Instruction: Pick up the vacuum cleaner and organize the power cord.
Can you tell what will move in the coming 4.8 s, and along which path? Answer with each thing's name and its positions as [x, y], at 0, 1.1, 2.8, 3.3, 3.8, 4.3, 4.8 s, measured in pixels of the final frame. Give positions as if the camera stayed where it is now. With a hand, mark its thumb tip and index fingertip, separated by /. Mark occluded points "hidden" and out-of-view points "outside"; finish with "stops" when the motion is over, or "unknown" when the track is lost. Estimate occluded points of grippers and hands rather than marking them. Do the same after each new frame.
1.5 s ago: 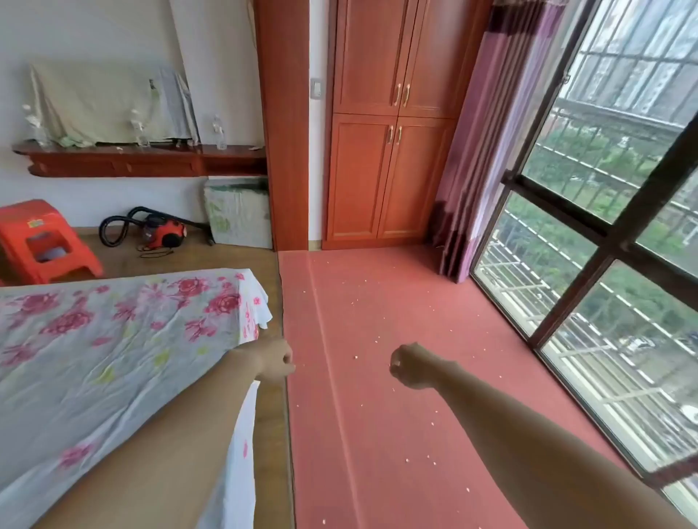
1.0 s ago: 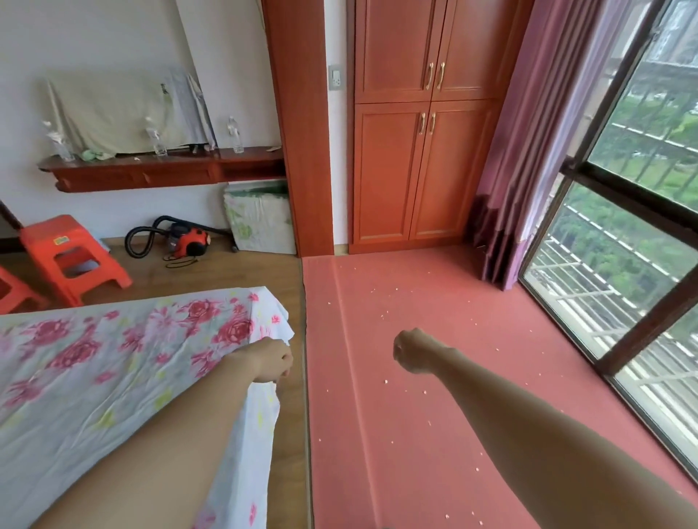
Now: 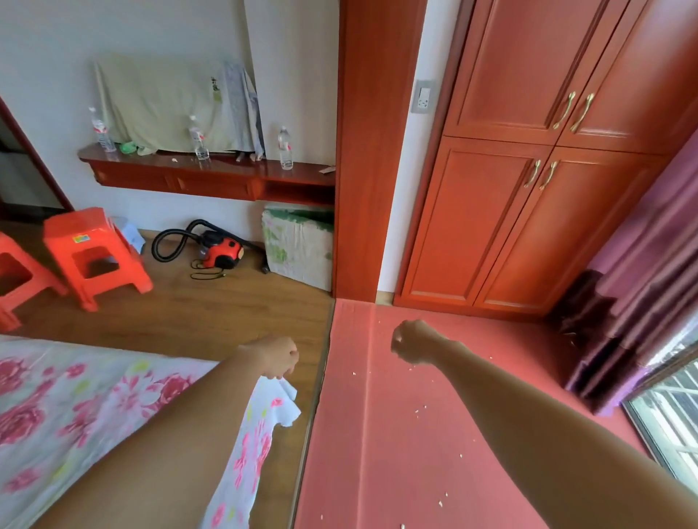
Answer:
left hand: [285, 358]/[285, 373] [262, 230]/[266, 240] unknown
right hand: [396, 342]/[397, 348] [310, 216]/[310, 223] [173, 177]/[176, 183] [178, 194]/[179, 199] [196, 240]/[197, 244] [206, 273]/[208, 269] [196, 271]/[195, 273]

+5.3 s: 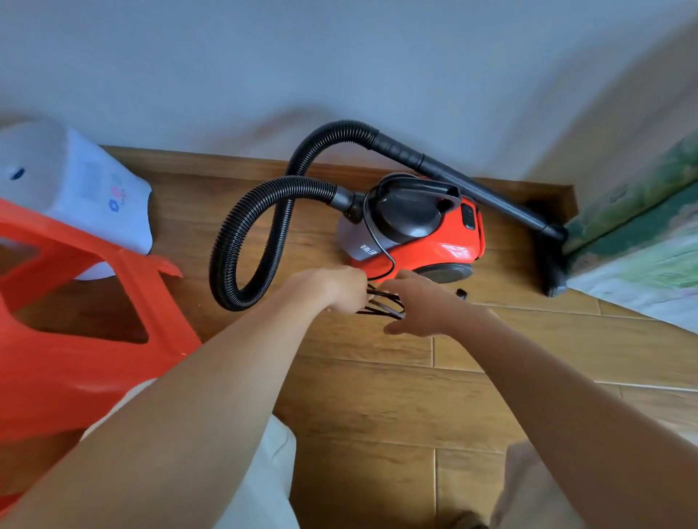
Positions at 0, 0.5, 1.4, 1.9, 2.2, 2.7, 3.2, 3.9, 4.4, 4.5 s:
black power cord with plug: [382, 303] [413, 269] [375, 246] [396, 237] [448, 223] [460, 231] [456, 221] [521, 224] [589, 196] [563, 200]
left hand: [365, 297]/[351, 308] [378, 298]/[371, 258] [376, 178]/[387, 224] [407, 223]/[381, 253] [451, 243]/[424, 257] [445, 223]/[436, 253] [439, 202]/[433, 243] [438, 202]/[399, 240] [388, 202]/[381, 227] [394, 167]/[378, 201]
right hand: [385, 330]/[378, 290] [407, 224]/[441, 256] [418, 262]/[449, 270] [450, 216]/[463, 185] [430, 185]/[431, 216] [489, 187]/[474, 194] [425, 170]/[443, 211] [533, 162]/[537, 192] [589, 124]/[577, 172] [550, 132]/[540, 187]

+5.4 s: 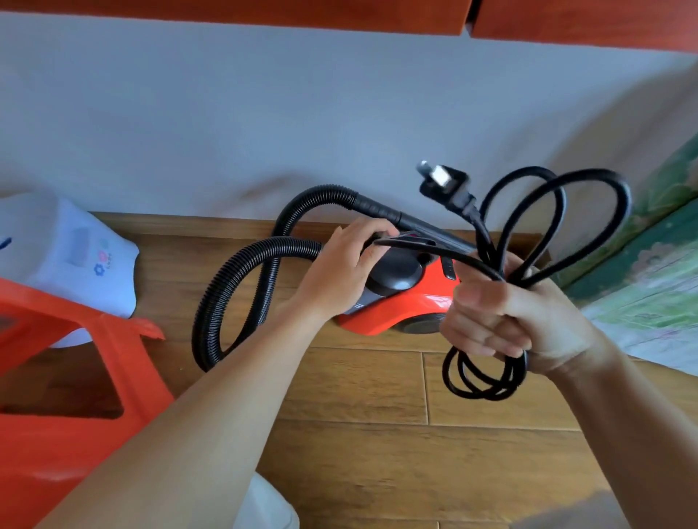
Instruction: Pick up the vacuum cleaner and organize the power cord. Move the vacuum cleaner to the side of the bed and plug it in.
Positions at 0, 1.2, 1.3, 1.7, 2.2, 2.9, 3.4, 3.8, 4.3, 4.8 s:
red and black vacuum cleaner: [398, 284] [398, 284] [398, 284] [398, 284] [398, 284] [422, 334] [397, 355] [391, 350] [390, 351] [404, 358]
black power cord with plug: [513, 278] [574, 246] [577, 242] [455, 294] [506, 258] [460, 278] [399, 319] [394, 327] [393, 329] [387, 334]
left hand: [386, 238]/[396, 240] [480, 292]/[464, 325] [461, 293]/[451, 323] [450, 291]/[451, 312] [347, 257]/[345, 253] [402, 309]/[401, 294] [319, 304]/[316, 291] [314, 322]/[316, 297] [321, 326]/[315, 307] [381, 282]/[339, 287]
right hand: [449, 295]/[509, 309] [533, 202]/[565, 252] [544, 199]/[562, 247] [425, 329]/[443, 318] [483, 266]/[488, 274] [427, 303]/[446, 285] [400, 331]/[406, 325] [393, 333]/[402, 330] [394, 334]/[403, 330] [392, 335]/[386, 328]

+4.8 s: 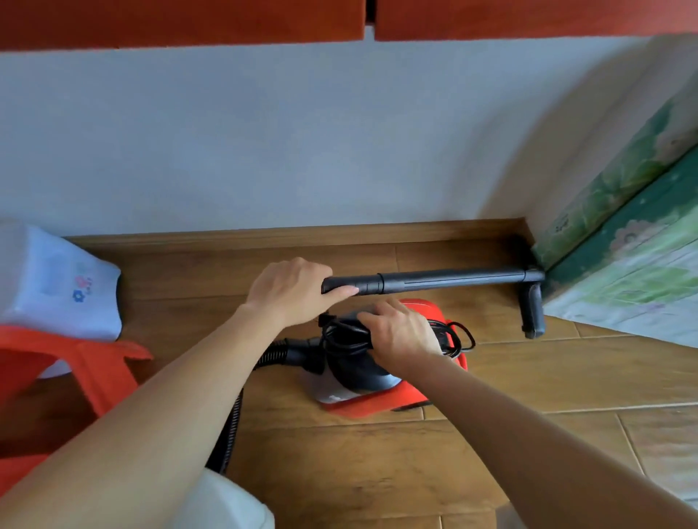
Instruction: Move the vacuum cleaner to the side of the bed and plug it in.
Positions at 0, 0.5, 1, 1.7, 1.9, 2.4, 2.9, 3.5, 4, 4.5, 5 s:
red and black vacuum cleaner: [373, 365] [376, 387] [376, 386] [517, 409] hidden hidden hidden hidden hidden hidden hidden
black power cord with plug: [369, 336] [372, 341] [371, 336] [529, 399] outside hidden hidden hidden hidden hidden hidden
left hand: [355, 286]/[315, 293] [357, 334]/[331, 309] [361, 343]/[349, 310] [410, 385]/[411, 336] [552, 441]/[532, 353] unknown
right hand: [373, 336]/[367, 329] [375, 342]/[368, 310] [373, 347]/[376, 311] [463, 405]/[453, 360] [607, 498]/[584, 401] unknown

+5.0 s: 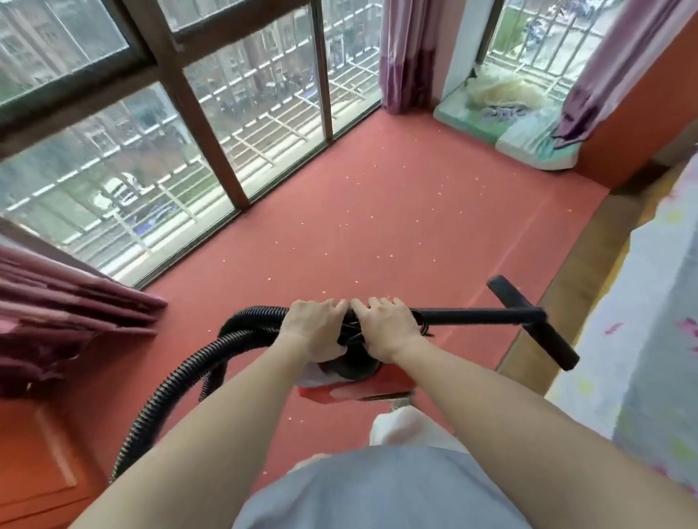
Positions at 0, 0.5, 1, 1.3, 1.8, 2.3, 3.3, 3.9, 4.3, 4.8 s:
red and black vacuum cleaner: [354, 369] [396, 242] [433, 174] [468, 147] [536, 130] [606, 132] [592, 218] [594, 227] [597, 224] [602, 222]
black power cord with plug: [421, 328] [455, 207] hidden hidden hidden hidden [615, 223] [618, 218] [625, 215] [647, 209]
left hand: [344, 341]/[339, 315] [394, 203]/[396, 184] [445, 132]/[454, 121] [488, 106]/[498, 96] [558, 96]/[570, 92] [639, 99]/[650, 100] [615, 201]/[627, 208] [624, 211]/[637, 220] [627, 210]/[638, 218] [649, 206]/[653, 208]
right hand: [371, 339]/[358, 307] [413, 208]/[410, 186] [456, 143]/[466, 126] [496, 116]/[507, 104] [565, 102]/[581, 96] [636, 114]/[657, 115] [608, 209]/[622, 216] [616, 216]/[629, 222] [620, 209]/[635, 220] [645, 202]/[649, 211]

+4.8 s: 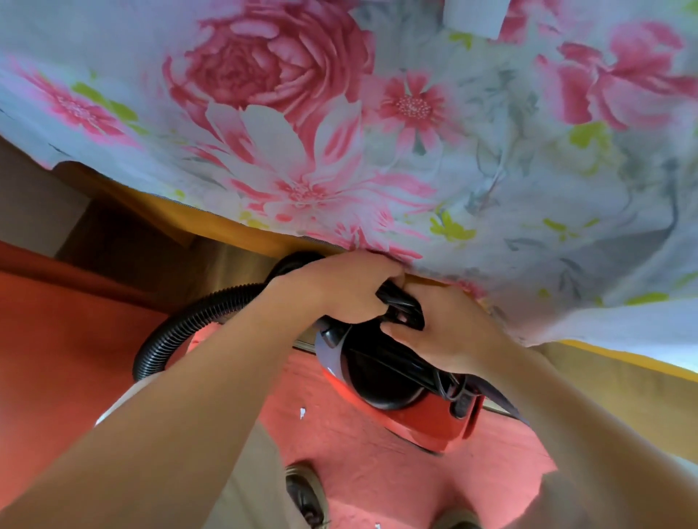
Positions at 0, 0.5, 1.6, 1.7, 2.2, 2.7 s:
black power cord with plug: [404, 311] [256, 298] hidden hidden hidden hidden
left hand: [380, 304]/[391, 296] [140, 317]/[186, 284] unknown
right hand: [383, 325]/[385, 297] [315, 335]/[348, 338] unknown

